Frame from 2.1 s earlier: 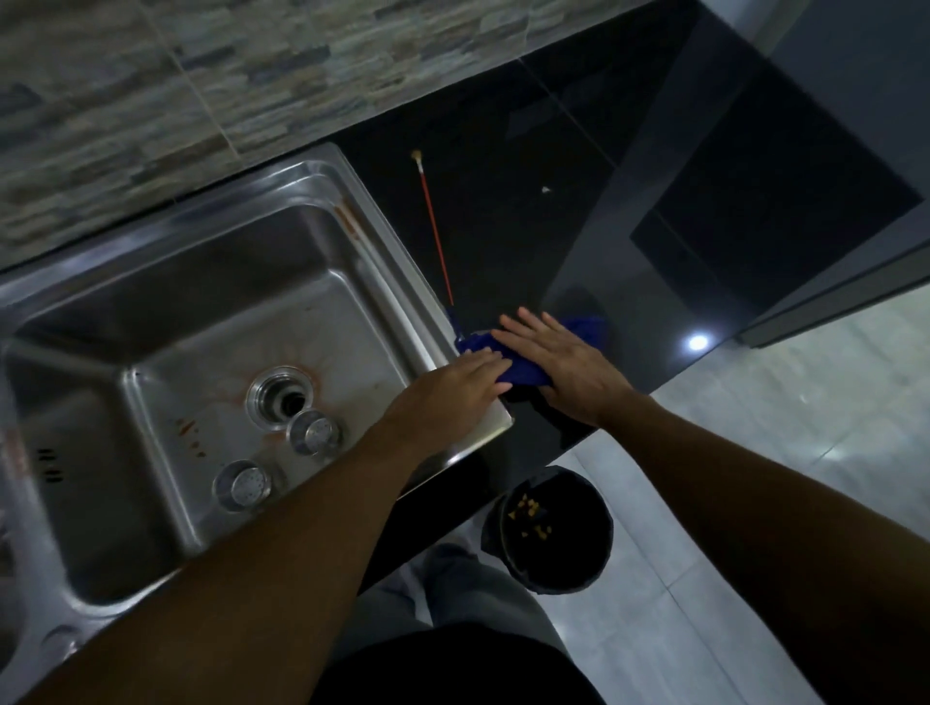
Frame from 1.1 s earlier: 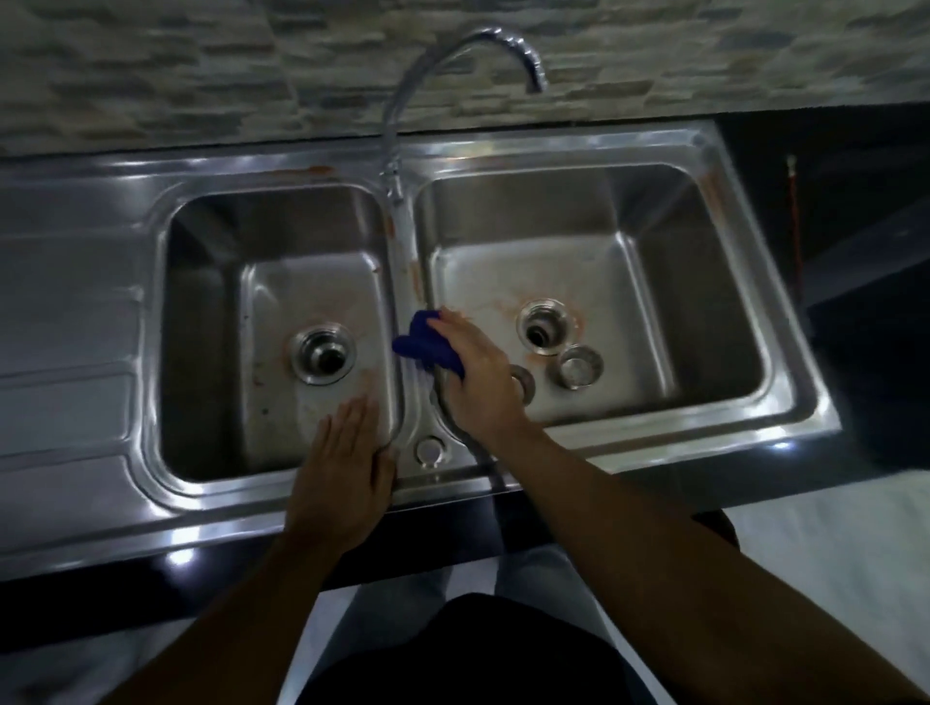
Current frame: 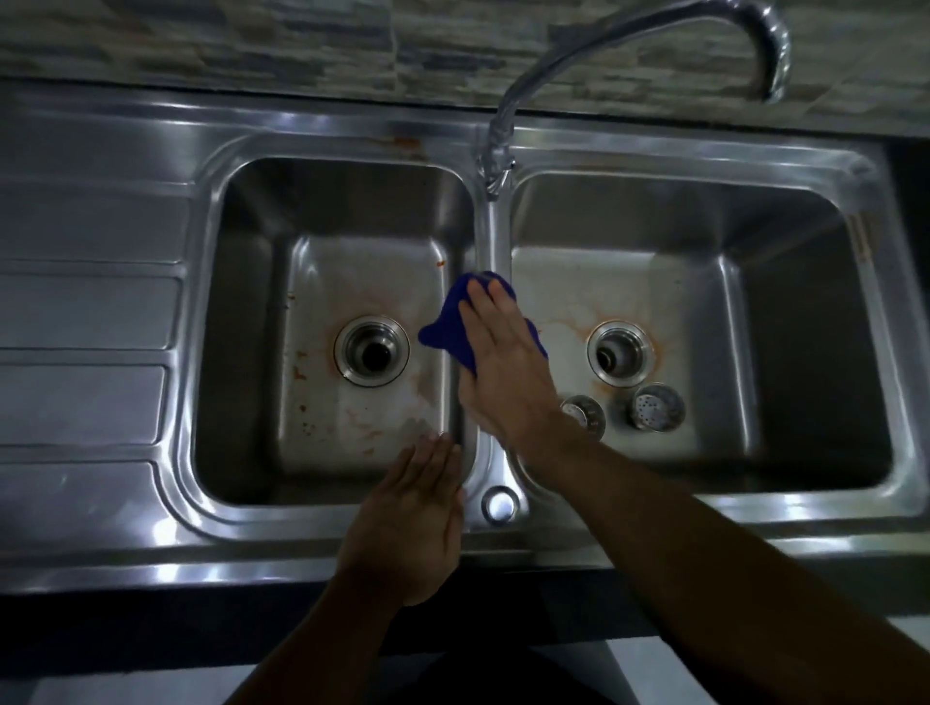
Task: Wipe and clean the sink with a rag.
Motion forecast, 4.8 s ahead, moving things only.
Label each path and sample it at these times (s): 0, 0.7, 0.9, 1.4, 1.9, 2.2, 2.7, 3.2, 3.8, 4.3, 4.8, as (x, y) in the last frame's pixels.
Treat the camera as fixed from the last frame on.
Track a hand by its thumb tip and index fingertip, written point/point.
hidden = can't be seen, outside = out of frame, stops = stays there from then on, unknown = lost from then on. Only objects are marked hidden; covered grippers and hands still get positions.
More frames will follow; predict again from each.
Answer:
blue rag: (468, 320) (465, 341) (465, 266) (475, 221) (285, 148) (408, 158) (279, 156) (322, 152) (195, 391) (336, 513) (366, 444)
left hand: (461, 495)/(461, 445) (432, 459)/(426, 412) (330, 394)/(326, 355) (215, 303)/(216, 265) (213, 298)/(208, 256) (208, 302)/(206, 258) (192, 301)/(185, 256) (145, 366)/(140, 315) (125, 366)/(133, 320) (153, 377)/(137, 312) (180, 319)/(180, 272)
right hand: (460, 355)/(471, 299) (464, 381)/(471, 319) (467, 301)/(465, 242) (451, 233)/(463, 176) (301, 185)/(261, 127) (423, 215)/(409, 143) (319, 194)/(270, 132) (349, 196)/(324, 132) (260, 414)/(203, 377) (389, 504)/(322, 493) (395, 454)/(359, 424)

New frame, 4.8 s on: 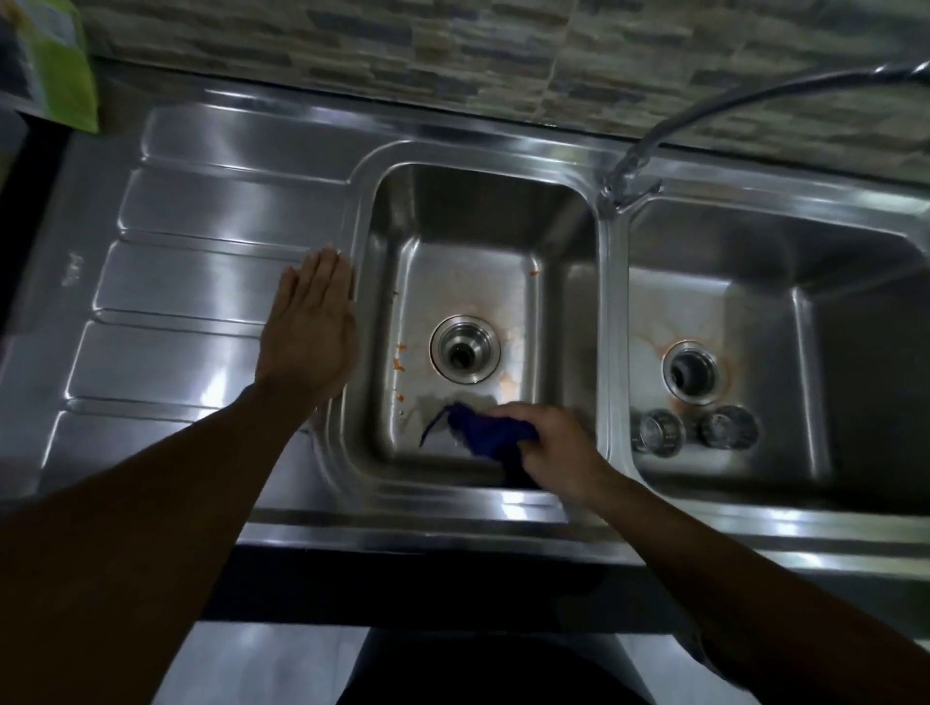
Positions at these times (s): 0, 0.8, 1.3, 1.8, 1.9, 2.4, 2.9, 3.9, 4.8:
blue rag: (488, 433) (491, 263) (513, 269) (402, 319) (399, 373) (431, 272) (476, 405) (509, 298) (637, 454)
left hand: (348, 303)/(341, 261) (357, 251)/(353, 217) (354, 259)/(353, 218) (353, 260)/(351, 216) (353, 261)/(351, 216) (356, 259)/(353, 215) (353, 260)/(352, 214) (353, 260)/(352, 213) (555, 465)/(560, 422)
right hand: (513, 445)/(484, 415) (457, 286)/(492, 262) (500, 301)/(519, 267) (386, 366)/(390, 330) (400, 431)/(386, 386) (430, 313)/(435, 269) (497, 440)/(473, 405) (505, 336)/(509, 294) (629, 503)/(640, 444)

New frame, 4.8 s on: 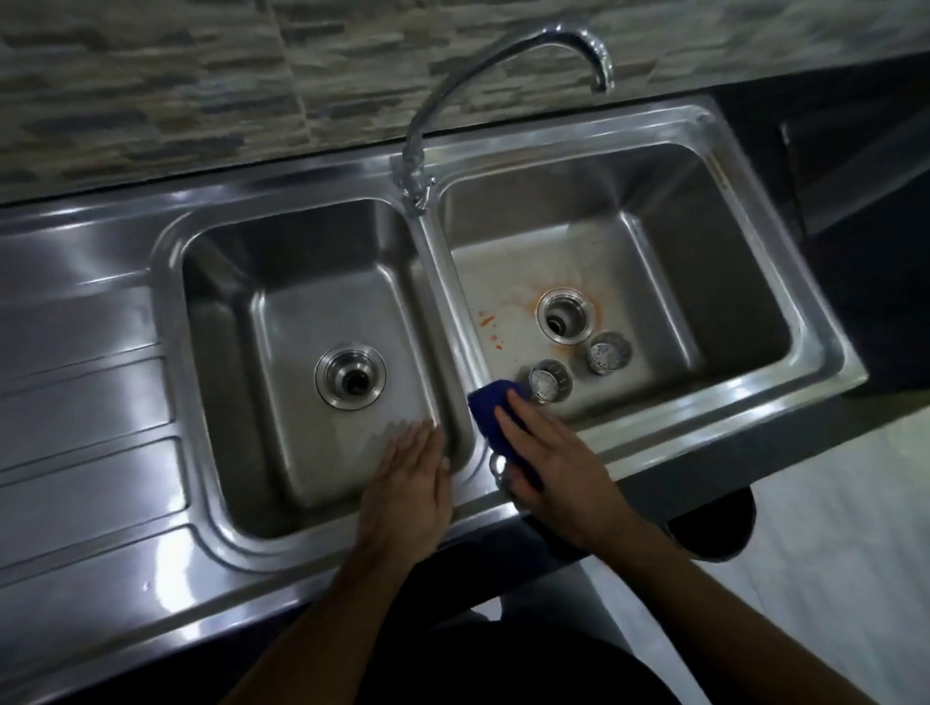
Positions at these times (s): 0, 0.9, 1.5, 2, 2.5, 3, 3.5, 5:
blue rag: (503, 417) (461, 154) (553, 144) (586, 134) (520, 150) (708, 140) (730, 188) (541, 377)
left hand: (440, 456)/(437, 415) (468, 272)/(447, 232) (475, 272)/(451, 239) (472, 275)/(453, 237) (484, 278)/(455, 240) (638, 341)/(607, 315) (665, 394)/(643, 373) (487, 355)/(476, 311)
right hand: (509, 463)/(502, 407) (469, 208)/(446, 161) (535, 198)/(525, 160) (590, 191)/(577, 141) (530, 196)/(507, 147) (706, 185)/(698, 153) (728, 231)/(716, 187) (564, 394)/(542, 372)

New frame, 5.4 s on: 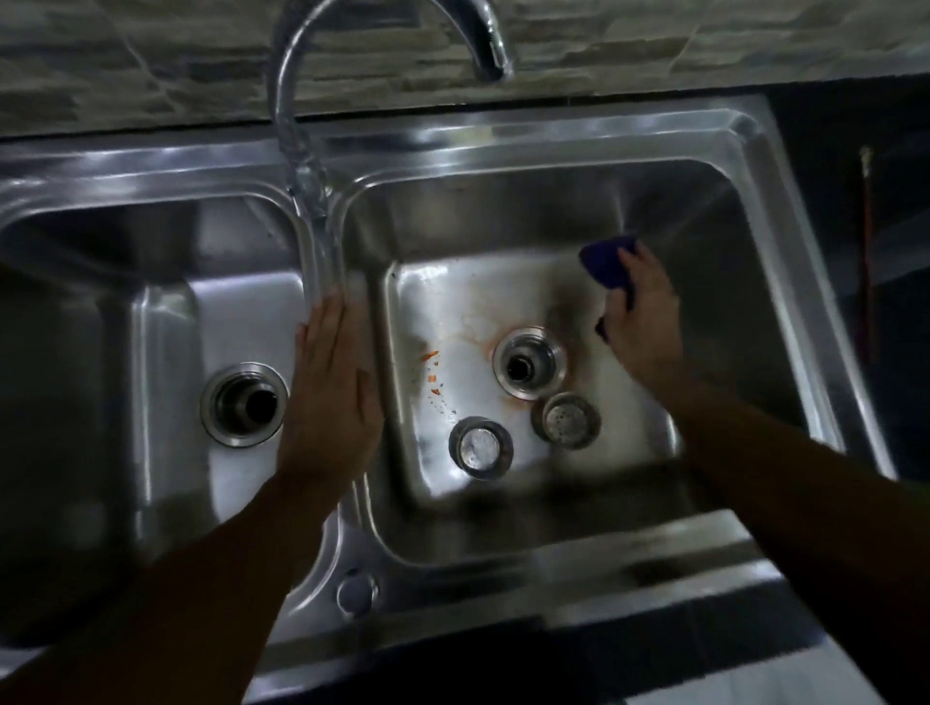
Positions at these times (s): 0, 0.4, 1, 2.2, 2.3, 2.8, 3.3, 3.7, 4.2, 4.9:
blue rag: (610, 267) (493, 275) (610, 259) (560, 234) (497, 219) (582, 218) (497, 286) (479, 317) (628, 380) (616, 399)
round metal sink strainer: (568, 422) (568, 422) (568, 422) (568, 422) (568, 422) (568, 422) (568, 422) (568, 422) (568, 422) (566, 367)
left hand: (358, 360)/(347, 300) (356, 359)/(351, 306) (359, 361)/(354, 306) (363, 339)/(360, 280) (361, 343)/(359, 284) (366, 340)/(360, 286) (364, 335)/(361, 283) (364, 339)/(360, 290) (501, 397)/(502, 337) (591, 392)/(563, 339)
right hand: (621, 294)/(628, 259) (465, 314)/(482, 270) (600, 311)/(603, 262) (567, 226)/(608, 210) (484, 245)/(525, 201) (587, 253)/(589, 201) (461, 319)/(469, 269) (493, 348)/(463, 331) (623, 418)/(613, 389) (623, 436)/(610, 382)

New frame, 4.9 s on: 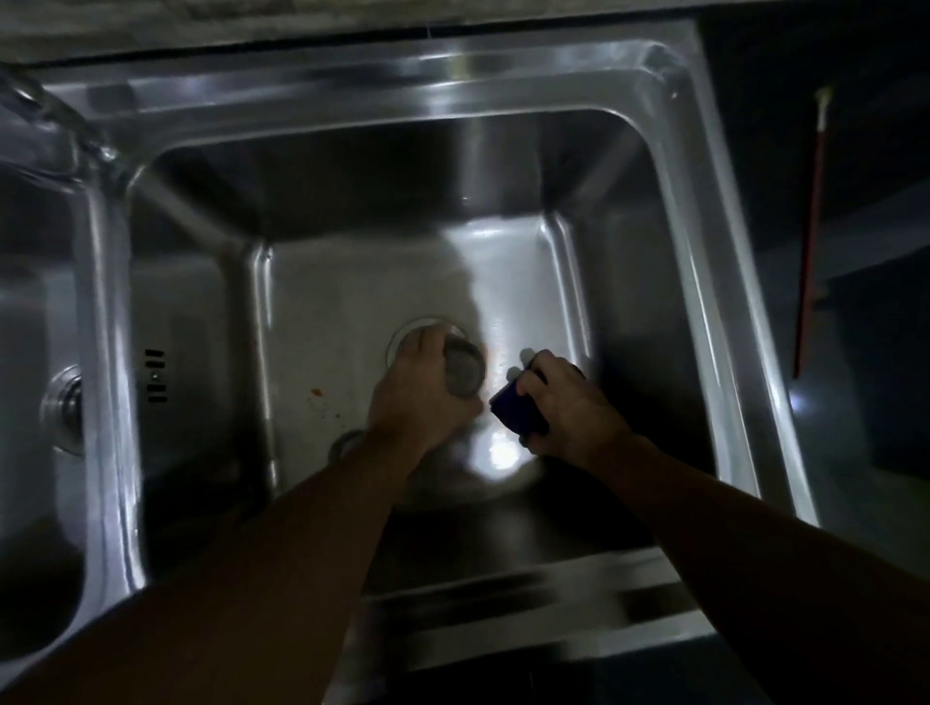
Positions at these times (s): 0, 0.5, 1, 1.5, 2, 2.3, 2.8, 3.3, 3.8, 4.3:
blue rag: (523, 404) (535, 390) (537, 393) (540, 397) (540, 395) (539, 392) (539, 389) (496, 357) (386, 410) (313, 426)
round metal sink strainer: (456, 368) (485, 266) (477, 263) stops
round metal sink strainer: (346, 446) (353, 451) (359, 455) (366, 459) (368, 385) (369, 293) (366, 264) stops
left hand: (481, 399)/(454, 334) (500, 295)/(473, 227) (495, 311)/(452, 228) (397, 486)/(354, 389) (400, 416)/(368, 361) (395, 322)/(355, 252) (396, 285)/(336, 218) (235, 308)/(226, 253) (164, 327)/(169, 268) (161, 328)/(168, 272)
right hand: (527, 447)/(518, 384) (536, 413)/(523, 393) (536, 433)/(522, 383) (540, 432)/(519, 395) (535, 430)/(522, 375) (533, 432)/(518, 374) (527, 438)/(516, 371) (507, 397)/(509, 329) (397, 452)/(381, 405) (335, 457)/(297, 429)

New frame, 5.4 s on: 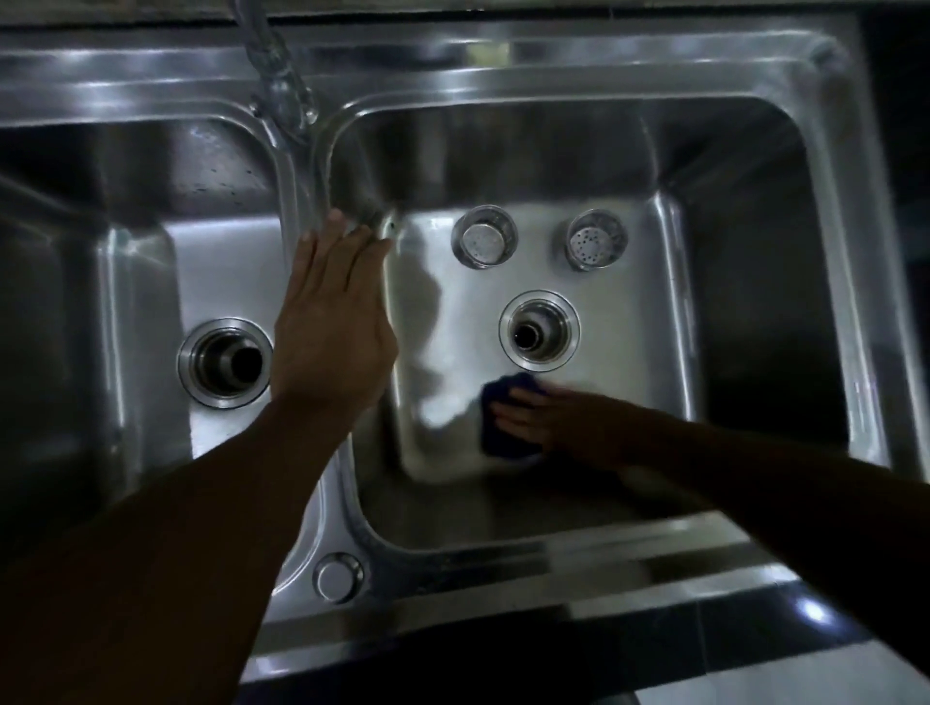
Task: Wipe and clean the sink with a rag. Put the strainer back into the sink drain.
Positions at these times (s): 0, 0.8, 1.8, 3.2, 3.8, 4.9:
blue rag: (513, 416) (510, 465) (707, 441) outside outside outside
left hand: (357, 292)/(370, 237) (368, 294)/(372, 237) (864, 506)/(872, 549) outside (697, 372)/(679, 312) (369, 338)/(367, 274)
right hand: (545, 438)/(502, 417) (534, 465)/(499, 469) (809, 543)/(830, 492) outside (792, 417)/(794, 333) (558, 270)/(600, 210)

